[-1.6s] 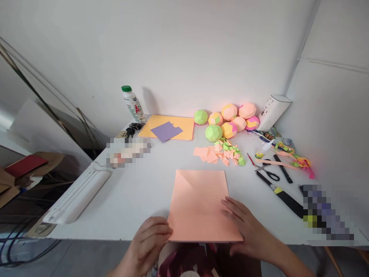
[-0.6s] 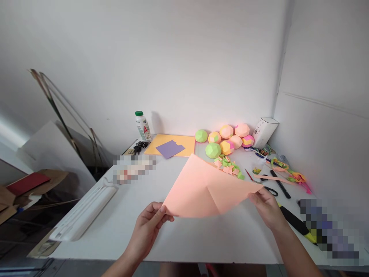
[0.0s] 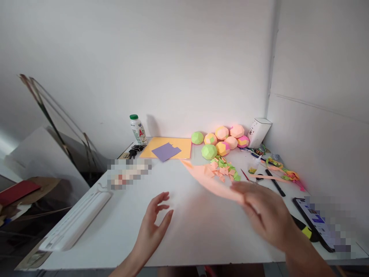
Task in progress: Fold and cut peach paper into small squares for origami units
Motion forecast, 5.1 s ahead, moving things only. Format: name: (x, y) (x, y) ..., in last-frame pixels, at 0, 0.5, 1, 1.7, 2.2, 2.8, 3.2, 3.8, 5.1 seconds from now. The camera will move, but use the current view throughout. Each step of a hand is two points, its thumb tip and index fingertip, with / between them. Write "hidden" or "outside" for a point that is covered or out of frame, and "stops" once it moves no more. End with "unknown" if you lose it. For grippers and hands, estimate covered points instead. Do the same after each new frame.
large peach paper sheet: (212, 182) (188, 214) (186, 204) (192, 201) stops
left hand: (170, 209)/(165, 195) (169, 240)/(180, 245) (165, 220)/(165, 211) (198, 246)/(192, 219) (202, 251)/(192, 218) (200, 252)/(191, 218) (200, 252)/(191, 219) (201, 253)/(190, 218) (167, 218)/(170, 225)
right hand: (242, 201)/(235, 201) (207, 241)/(201, 238) (204, 212)/(207, 217) (194, 211)/(183, 208) (197, 205)/(183, 204) (194, 206)/(183, 207) stops

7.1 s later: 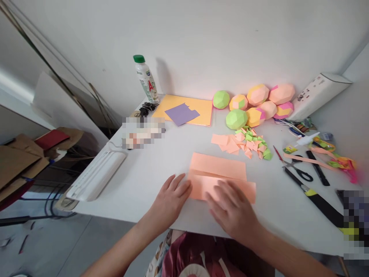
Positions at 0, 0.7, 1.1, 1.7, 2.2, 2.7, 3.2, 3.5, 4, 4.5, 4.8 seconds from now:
large peach paper sheet: (220, 178) (217, 192) (214, 193) (213, 194) (213, 193) (213, 193) (214, 194) stops
left hand: (180, 194)/(192, 189) (206, 210)/(197, 222) (207, 204)/(202, 212) (203, 204)/(210, 200) (210, 216)/(226, 209) (213, 215)/(227, 212) (218, 217)/(227, 209) (218, 217)/(225, 212) (196, 230)/(206, 229) (191, 230)/(200, 227) (192, 228)/(196, 228)
right hand: (217, 206)/(208, 196) (254, 204)/(254, 199) (253, 212)/(248, 207) (252, 212)/(246, 202) (252, 214)/(246, 204) (251, 212)/(246, 206) (240, 213)/(243, 196) (263, 221)/(260, 208) (232, 230)/(222, 224) (214, 234)/(209, 227) (228, 241)/(224, 227)

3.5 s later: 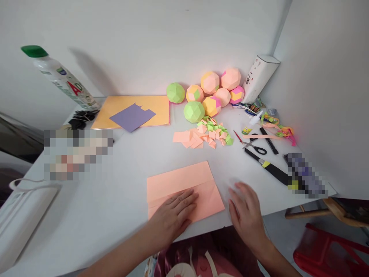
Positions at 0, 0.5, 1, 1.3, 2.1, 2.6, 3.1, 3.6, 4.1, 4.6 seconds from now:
large peach paper sheet: (183, 194) (184, 196) (184, 196) (183, 196) (183, 198) (182, 196) (179, 190) (149, 198) (154, 203) (158, 200)
black and yellow utility knife: (272, 168) (272, 168) (272, 168) (272, 168) (272, 168) (272, 168) (272, 168) (272, 168) (270, 168) (234, 230)
left hand: (189, 216)/(196, 207) (166, 239)/(177, 233) (158, 243)/(170, 235) (159, 240)/(165, 238) (162, 239)/(165, 235) (150, 180)/(159, 178) (162, 176)/(172, 166) (165, 204)/(162, 183) (173, 180)/(168, 169) (178, 188)/(183, 173)
right hand: (229, 204)/(225, 193) (205, 222)/(195, 220) (188, 234)/(182, 228) (205, 232)/(198, 222) (219, 212)/(213, 204) (212, 210)/(202, 193) (210, 214)/(201, 189) (217, 173)/(210, 163) (272, 172)/(269, 164) (251, 238)/(235, 226)

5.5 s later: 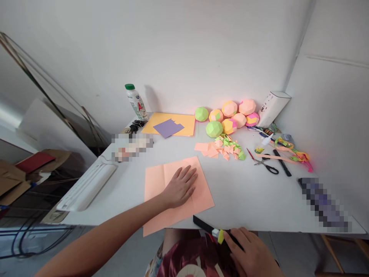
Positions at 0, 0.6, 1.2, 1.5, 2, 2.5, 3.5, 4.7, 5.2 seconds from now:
black and yellow utility knife: (226, 239) (227, 239) (227, 241) (227, 241) (226, 240) (226, 241) (236, 234) (223, 199) (219, 188)
left hand: (194, 187)/(198, 175) (194, 188)/(198, 176) (194, 187)/(198, 176) (194, 187)/(198, 175) (194, 189)/(200, 175) (195, 189)/(200, 175) (204, 184)/(199, 174) (207, 189)/(202, 168) (207, 186)/(201, 168)
right hand: (237, 247)/(222, 236) (238, 248)/(224, 235) (239, 252)/(224, 237) (238, 252)/(224, 237) (239, 251)/(224, 236) (238, 252)/(224, 236) (248, 244)/(235, 229) (229, 205)/(221, 195) (223, 192)/(217, 183)

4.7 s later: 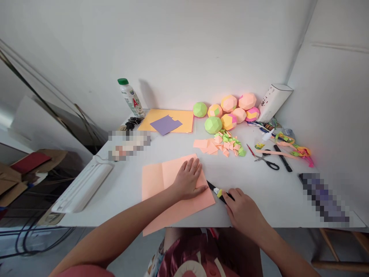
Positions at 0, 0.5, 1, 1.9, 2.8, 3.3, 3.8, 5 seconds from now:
large peach paper sheet: (175, 192) (175, 192) (176, 194) (176, 194) (177, 190) (179, 197) (192, 186) (201, 175)
black and yellow utility knife: (224, 197) (220, 186) (220, 182) (237, 174) (262, 185) stops
peach paper strip: hidden hidden hidden (202, 181) (160, 126) (179, 136) (186, 138) (186, 138)
left hand: (207, 186)/(202, 165) (207, 184)/(201, 165) (205, 181)/(199, 166) (198, 172)/(200, 165) (180, 142)/(178, 130) (190, 146)/(195, 135) (188, 227)/(188, 209) (199, 212)/(196, 190)
right hand: (230, 202)/(222, 192) (223, 190)/(217, 181) (224, 186)/(217, 177) (240, 178)/(233, 170) (203, 221)/(198, 210) (208, 226)/(202, 226) (197, 218)/(193, 221) (211, 178)/(215, 187)

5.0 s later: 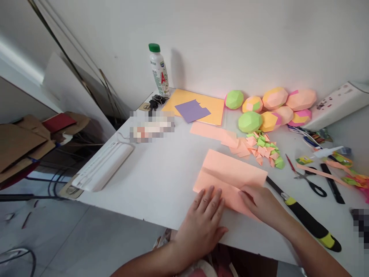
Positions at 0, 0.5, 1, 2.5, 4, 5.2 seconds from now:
left hand: (223, 228)/(224, 201) (230, 235)/(224, 198) (232, 238)/(223, 196) (233, 252)/(221, 197) (234, 244)/(220, 194) (236, 237)/(210, 194)
right hand: (242, 191)/(245, 202) (229, 184)/(217, 180) (231, 182)/(216, 179) (221, 186)/(205, 176) (221, 188)/(204, 176) (222, 182)/(204, 176)

